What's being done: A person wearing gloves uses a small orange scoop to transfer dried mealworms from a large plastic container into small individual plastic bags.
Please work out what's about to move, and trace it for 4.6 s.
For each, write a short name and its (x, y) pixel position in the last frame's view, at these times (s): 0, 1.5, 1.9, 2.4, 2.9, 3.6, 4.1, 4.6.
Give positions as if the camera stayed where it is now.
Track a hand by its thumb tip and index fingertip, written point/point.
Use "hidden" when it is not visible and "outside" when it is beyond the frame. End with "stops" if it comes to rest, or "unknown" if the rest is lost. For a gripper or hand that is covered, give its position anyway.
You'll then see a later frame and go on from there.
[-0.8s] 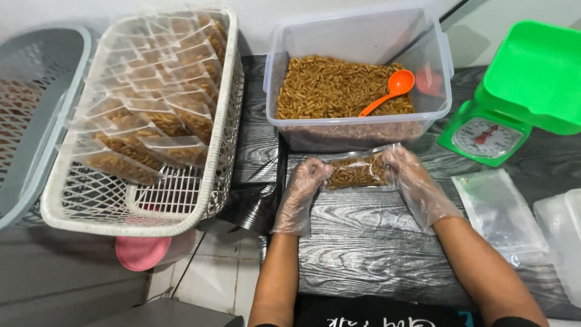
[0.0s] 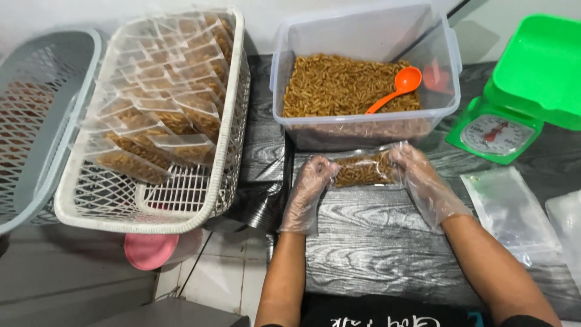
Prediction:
clear plastic bag filled with mealworms: (365, 169) (362, 172) (358, 172) (359, 172) (357, 172) (222, 144) (140, 163) (144, 170)
left hand: (339, 166)/(333, 170) (332, 166)/(330, 168) (327, 160)/(327, 162) (329, 163)/(324, 157) (352, 185)/(347, 158) (184, 230)/(180, 168) (102, 214)/(90, 233) (122, 209)/(112, 217)
right hand: (390, 154)/(392, 153) (389, 157)/(392, 157) (382, 156)/(387, 159) (386, 157)/(390, 155) (386, 164)/(378, 152) (235, 125)/(199, 111) (89, 148)/(119, 149) (108, 148)/(106, 153)

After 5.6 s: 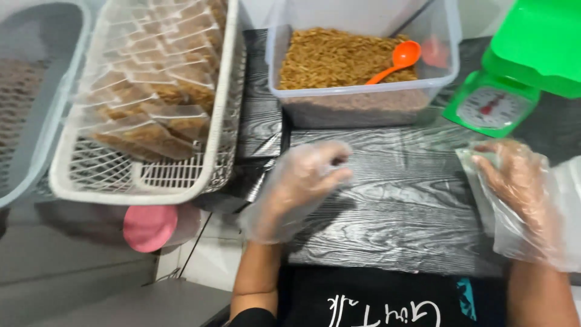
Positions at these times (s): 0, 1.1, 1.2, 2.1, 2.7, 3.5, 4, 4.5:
empty clear plastic bag: (490, 191) (499, 179) (499, 179) (398, 170) (377, 171) (370, 170) (366, 162) (361, 156)
left hand: (352, 170)/(348, 158) (378, 155)/(378, 155) (377, 156)/(378, 154) (379, 162)/(380, 162) (388, 211)/(400, 148) (398, 203)/(378, 137) (394, 186)/(372, 133) (384, 174)/(366, 117)
right hand: (474, 158)/(476, 148) (489, 175)/(501, 159) (490, 174)/(499, 158) (417, 165)/(414, 158) (405, 172)/(409, 152) (393, 175)/(388, 153) (377, 182)/(383, 175) (376, 155)/(362, 142)

